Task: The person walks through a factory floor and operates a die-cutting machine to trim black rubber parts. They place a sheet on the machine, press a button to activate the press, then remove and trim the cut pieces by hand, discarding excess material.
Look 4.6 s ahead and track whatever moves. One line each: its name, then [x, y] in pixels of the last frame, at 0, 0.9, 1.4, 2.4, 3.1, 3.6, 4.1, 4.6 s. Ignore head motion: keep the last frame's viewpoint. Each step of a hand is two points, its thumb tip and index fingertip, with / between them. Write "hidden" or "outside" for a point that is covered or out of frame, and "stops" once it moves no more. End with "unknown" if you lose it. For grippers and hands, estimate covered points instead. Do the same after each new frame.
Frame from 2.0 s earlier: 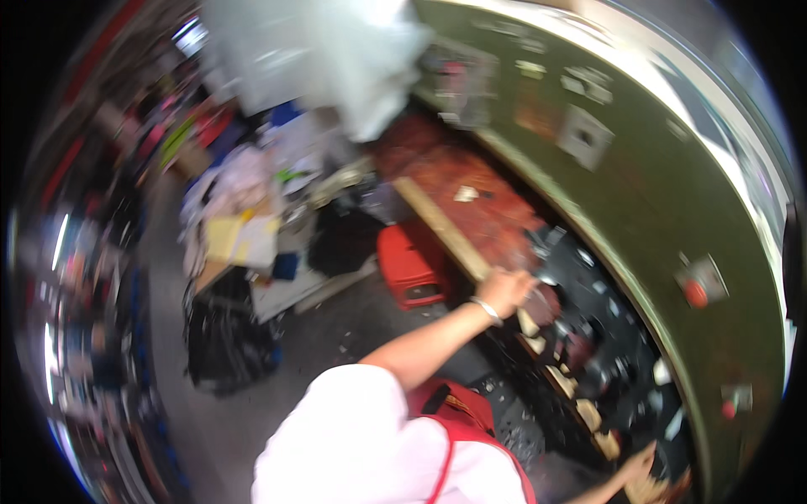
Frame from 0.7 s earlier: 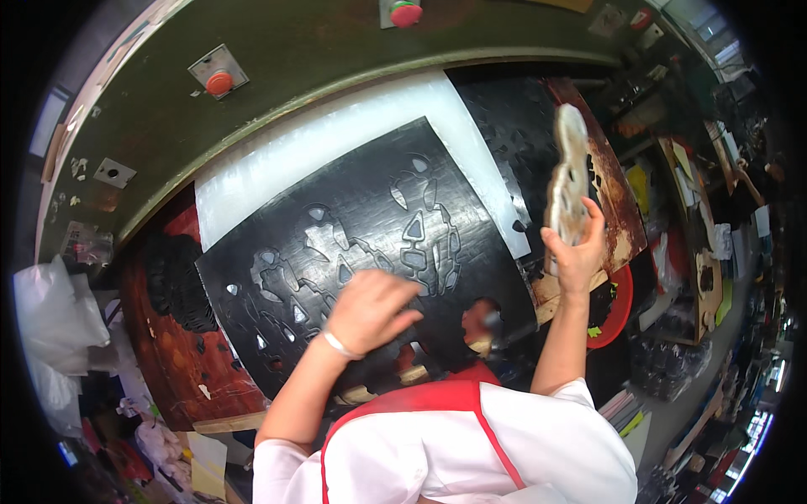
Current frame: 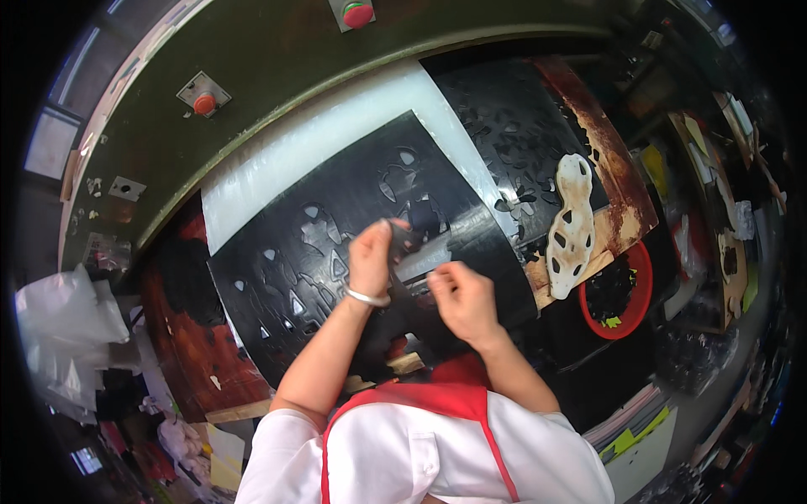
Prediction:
black rubber sheet with cut-outs: [359, 246] [365, 266] [357, 268] [369, 268] [365, 273] [370, 269] [366, 276] [362, 277]
bunch of black cut rubber pieces: [410, 239] [314, 249] [377, 298] [138, 209] [320, 322] [322, 308] [118, 254] [289, 355]
left hand: [386, 222]/[405, 227] [349, 292]/[355, 277] [362, 285]/[373, 282] [88, 208]/[106, 190] [298, 331]/[302, 321] [293, 303]/[311, 302] [56, 259]/[68, 244] [318, 392]/[313, 382]
right hand: [430, 273]/[438, 275] [414, 269]/[420, 316] [412, 309]/[424, 307] [388, 312]/[399, 317] [368, 350]/[377, 347] [328, 334]/[345, 345] [333, 350]/[346, 352] [329, 371]/[332, 376]

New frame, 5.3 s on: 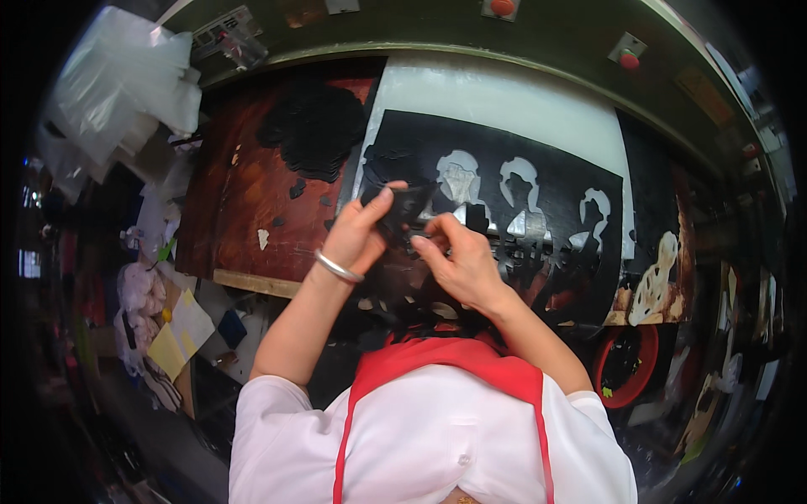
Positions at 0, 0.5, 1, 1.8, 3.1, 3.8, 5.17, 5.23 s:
black rubber sheet with cut-outs: [489, 217] [484, 222] [478, 235] [485, 227] [489, 229] [499, 232] [475, 455] [447, 463]
bunch of black cut rubber pieces: [397, 208] [423, 202] [354, 137] [417, 194] [148, 137] [250, 187] stops
left hand: [386, 190]/[405, 185] [429, 202]/[440, 199] [339, 105]/[347, 111] [422, 193]/[429, 188] [104, 118]/[119, 116] [315, 225]/[306, 202] [525, 500]/[538, 496] outside
right hand: [414, 241]/[434, 238] [447, 212]/[449, 232] [444, 255]/[459, 267] [427, 219]/[424, 221] [493, 252]/[496, 257] [619, 264]/[624, 268] outside outside

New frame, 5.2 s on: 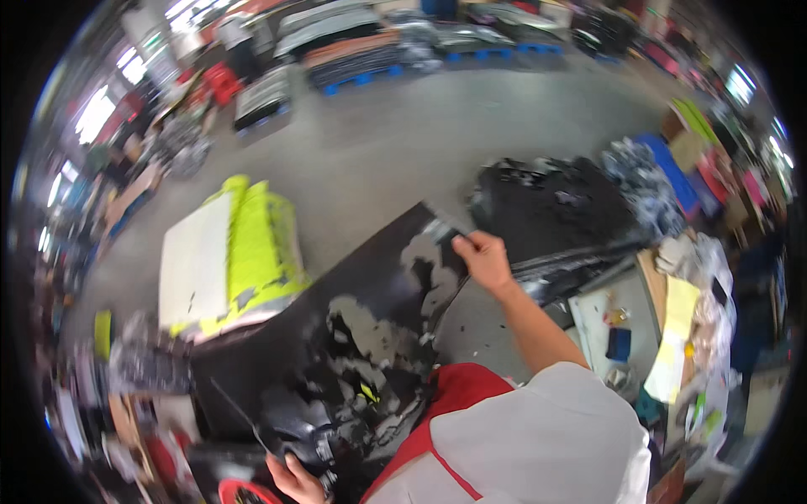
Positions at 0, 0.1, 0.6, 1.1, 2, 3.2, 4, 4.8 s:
black rubber sheet with cut-outs: [338, 353] [362, 327] [563, 161] [542, 214] [542, 214] hidden hidden hidden
smooth black rubber sheet: [227, 422] [227, 422] [227, 422] [227, 422] [295, 389] [196, 395] outside outside
left hand: [292, 472]/[275, 465] [285, 428]/[270, 417] [443, 164]/[435, 156] [302, 438]/[306, 438] [340, 433]/[349, 444] [236, 389]/[257, 397] outside outside
right hand: [437, 259]/[444, 270] [492, 227]/[498, 245] [659, 243]/[659, 243] [460, 343]/[463, 337] [367, 348]/[372, 346] [328, 347]/[331, 351] outside/[197, 498] outside

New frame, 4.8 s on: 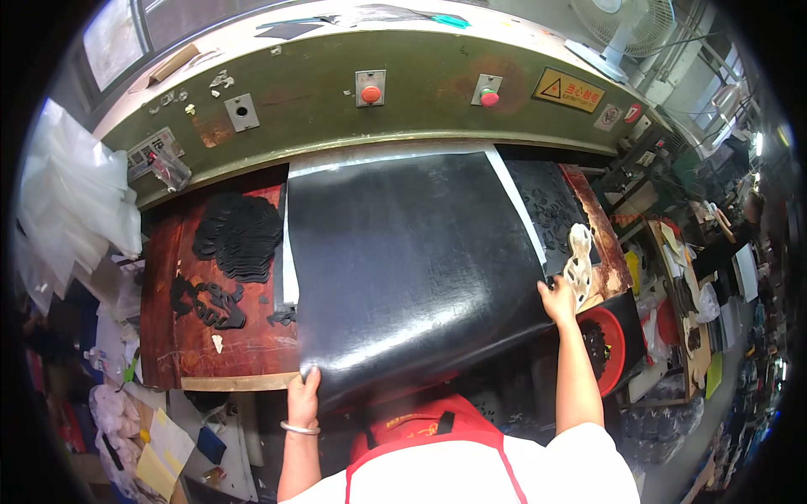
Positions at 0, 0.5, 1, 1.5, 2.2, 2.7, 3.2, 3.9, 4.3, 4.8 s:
smooth black rubber sheet: [410, 271] [427, 265] [412, 225] [428, 218] [412, 220] stops
red wooden sliding press table: [397, 277] [397, 277] [422, 288] [445, 275] stops
left hand: [319, 368]/[325, 369] [305, 221]/[295, 205] [379, 243]/[375, 214] [382, 234]/[384, 216] [435, 318]/[433, 307] [466, 306]/[462, 304] [476, 303]/[475, 306] [484, 299]/[484, 300] stops
right hand: [532, 276]/[549, 269] [501, 205]/[507, 186] [464, 262]/[473, 234] [550, 238]/[546, 235] [645, 215]/[643, 213] [636, 103]/[637, 101] [609, 82]/[610, 83] [613, 84]/[612, 84] [610, 82]/[609, 81] [634, 107]/[633, 104]

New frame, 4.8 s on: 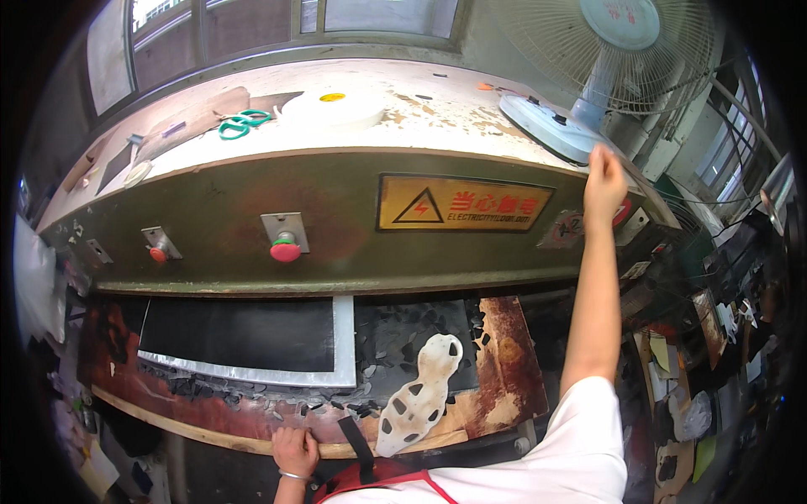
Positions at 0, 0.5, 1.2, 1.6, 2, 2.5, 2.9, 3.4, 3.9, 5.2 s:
cream sole-shaped cutting die: [420, 394] [428, 397] [440, 402] [440, 400] [359, 388] [188, 301] [199, 288] [199, 288] [199, 288] [294, 306]
smooth black rubber sheet: [240, 334] [240, 334] [267, 328] [269, 329] [267, 332] [266, 322] [268, 301] [268, 301] [268, 301] [306, 328]
red wooden sliding press table: [309, 384] [246, 385] [317, 405] [317, 405] [317, 405] [317, 405] [200, 344] [235, 313] [228, 308] [199, 336]
left hand: [308, 435]/[307, 435] [325, 466]/[326, 449] [191, 340]/[187, 320] [188, 341]/[184, 322] [205, 364]/[200, 340] [182, 345]/[172, 321] [179, 315]/[175, 291] [190, 321]/[190, 319] [195, 331]/[192, 335] [183, 354]/[176, 332]
right hand: [588, 154]/[589, 150] [410, 423]/[453, 398] [447, 442]/[470, 406] [484, 440]/[452, 405] [370, 431]/[392, 387] [189, 344]/[191, 304] [216, 298]/[235, 267] [325, 198]/[373, 194] [279, 340]/[284, 338] [212, 320]/[229, 290]

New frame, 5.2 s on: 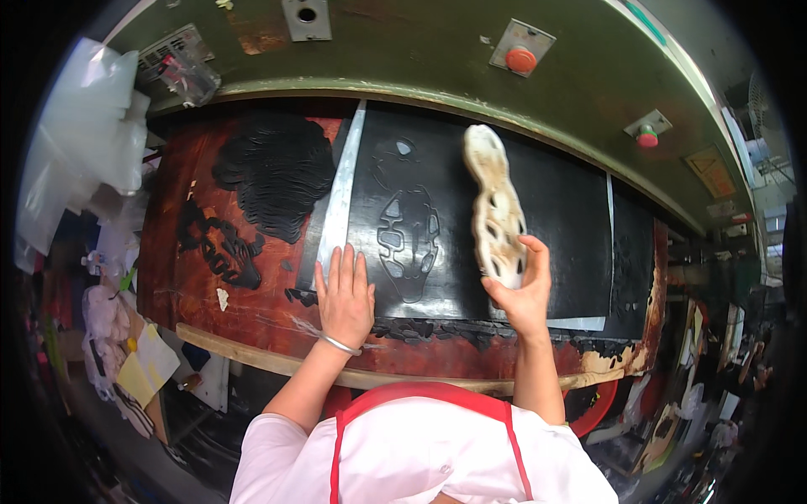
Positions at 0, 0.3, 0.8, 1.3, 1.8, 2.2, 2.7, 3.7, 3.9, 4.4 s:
cream sole-shaped cutting die: [497, 212] [468, 205] [457, 206] [457, 206] [457, 206] [466, 259] [515, 314] hidden hidden [518, 316]
smooth black rubber sheet: [473, 220] [474, 233] [474, 233] [474, 233] [474, 233] [473, 287] [457, 315] [480, 297] stops
red wooden sliding press table: [416, 271] [416, 271] [444, 325] [462, 359] [439, 419] [403, 477] [403, 477] [506, 384] [500, 396] [473, 418]
left hand: [368, 288]/[359, 256] [368, 273]/[359, 242] [363, 333]/[356, 314] [375, 338]/[374, 333] [369, 390]/[365, 387] [370, 396]/[369, 374] [354, 405]/[354, 387] [386, 331]/[388, 321] [384, 335]/[384, 329] [375, 382]/[370, 382]
right hand: [483, 278]/[516, 237] [451, 268]/[495, 223] [680, 272]/[700, 289] [559, 366]/[586, 357] [498, 378]/[529, 363] [427, 409]/[475, 384] [468, 430]/[511, 422] [651, 333]/[682, 349] [559, 360]/[578, 353] [509, 395]/[520, 388]

